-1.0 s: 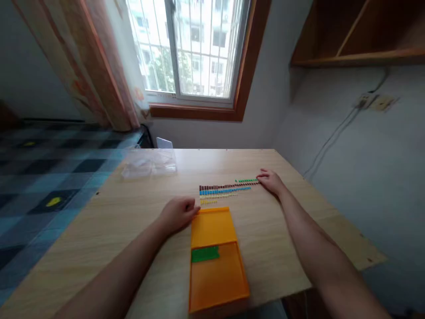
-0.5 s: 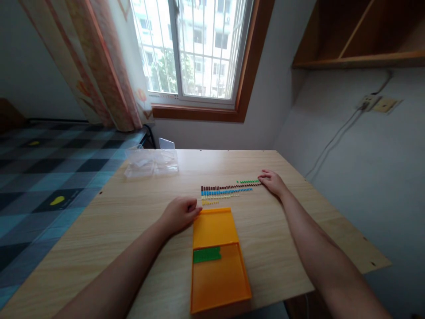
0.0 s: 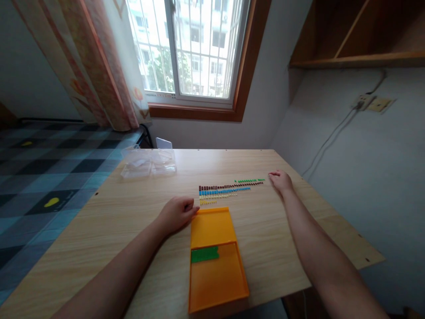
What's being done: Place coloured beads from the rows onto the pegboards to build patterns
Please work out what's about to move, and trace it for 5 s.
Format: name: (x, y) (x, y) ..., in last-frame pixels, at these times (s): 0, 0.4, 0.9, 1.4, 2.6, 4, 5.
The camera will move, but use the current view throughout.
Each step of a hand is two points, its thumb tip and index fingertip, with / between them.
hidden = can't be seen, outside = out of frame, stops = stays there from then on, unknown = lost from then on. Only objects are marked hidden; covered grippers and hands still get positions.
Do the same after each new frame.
small green bead: (270, 177) (274, 178) (272, 174) (231, 260) (228, 250) (222, 252) (223, 252)
right hand: (269, 171)/(271, 168) (273, 173)/(276, 171) (271, 174)/(271, 174) (235, 261)/(236, 269) (236, 252)/(241, 260) (229, 254)/(234, 261) (228, 256)/(235, 261)

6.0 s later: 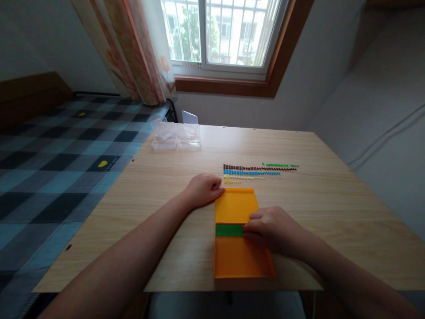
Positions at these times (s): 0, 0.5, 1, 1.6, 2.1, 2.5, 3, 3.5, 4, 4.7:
left hand: (221, 190)/(211, 192) (221, 190)/(211, 192) (221, 190)/(211, 192) (221, 190)/(211, 192) (221, 190)/(211, 192) (221, 190)/(211, 193) (221, 191)/(212, 193) (221, 190)/(212, 192) (222, 186)/(209, 190) (213, 170)/(206, 183)
right hand: (249, 233)/(254, 238) (249, 233)/(253, 238) (249, 233)/(253, 239) (249, 233)/(251, 239) (249, 233)/(251, 238) (252, 237)/(255, 245) (252, 240)/(250, 247) (251, 239)/(250, 246) (256, 214)/(252, 218) (274, 167)/(272, 161)

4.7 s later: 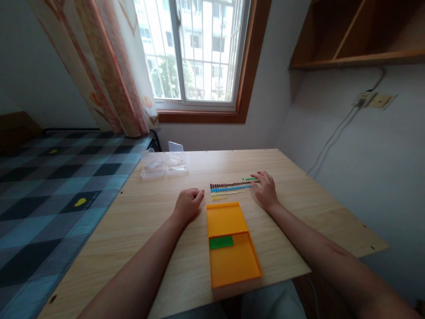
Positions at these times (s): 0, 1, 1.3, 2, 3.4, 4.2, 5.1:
right hand: (253, 181)/(251, 176) (245, 175)/(245, 176) (243, 175)/(242, 177) (245, 176)/(242, 175) (242, 180)/(237, 180) stops

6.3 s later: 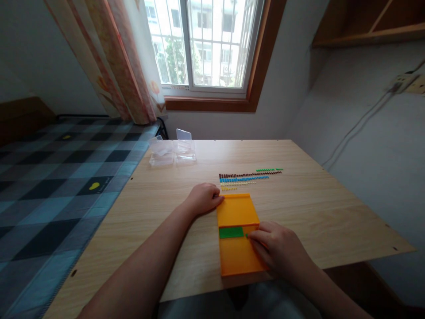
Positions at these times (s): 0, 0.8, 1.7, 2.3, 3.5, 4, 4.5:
small green bead: (257, 171) (257, 171) (257, 171) (257, 171) (252, 170) (253, 205) (244, 233)
right hand: (255, 239)/(249, 242) (252, 235)/(246, 239) (251, 234)/(246, 238) (269, 167)/(267, 168) (251, 169)/(255, 170) (256, 205)/(254, 209) (252, 234)/(248, 239)

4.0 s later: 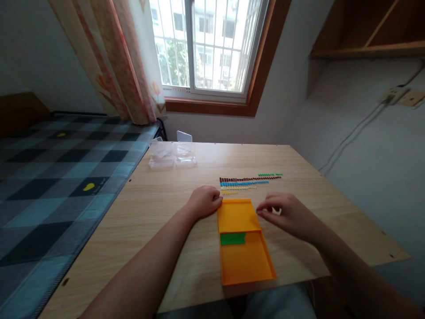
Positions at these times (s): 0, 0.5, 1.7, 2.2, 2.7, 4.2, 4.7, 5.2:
small green bead: (257, 211) (246, 239) (246, 237) (245, 236) (246, 235) hidden hidden hidden
left hand: (220, 198)/(213, 206) (221, 200)/(213, 205) (221, 200)/(214, 206) (220, 201)/(214, 206) (220, 200)/(212, 205) (218, 193)/(207, 200) stops
right hand: (259, 210)/(256, 214) (253, 240)/(249, 245) (252, 240)/(248, 246) (252, 239)/(248, 244) (255, 237)/(250, 241) (262, 175)/(259, 172) (261, 176)/(258, 175) (261, 172)/(257, 172)

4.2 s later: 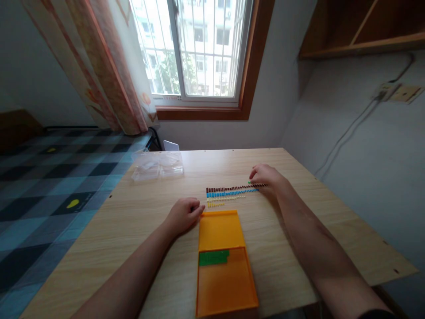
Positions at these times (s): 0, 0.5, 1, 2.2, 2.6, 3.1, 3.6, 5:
small green bead: (250, 183) (250, 181) (249, 179) (230, 291) stops
small green bead: (252, 183) (251, 181) (250, 180) (237, 285) (237, 277) (230, 258) stops
right hand: (253, 183)/(251, 180) (252, 184)/(250, 182) (252, 180)/(249, 180) (243, 281)/(242, 292) (242, 275)/(243, 288) (237, 260)/(233, 265) (237, 259)/(233, 265) (237, 258)/(237, 264)

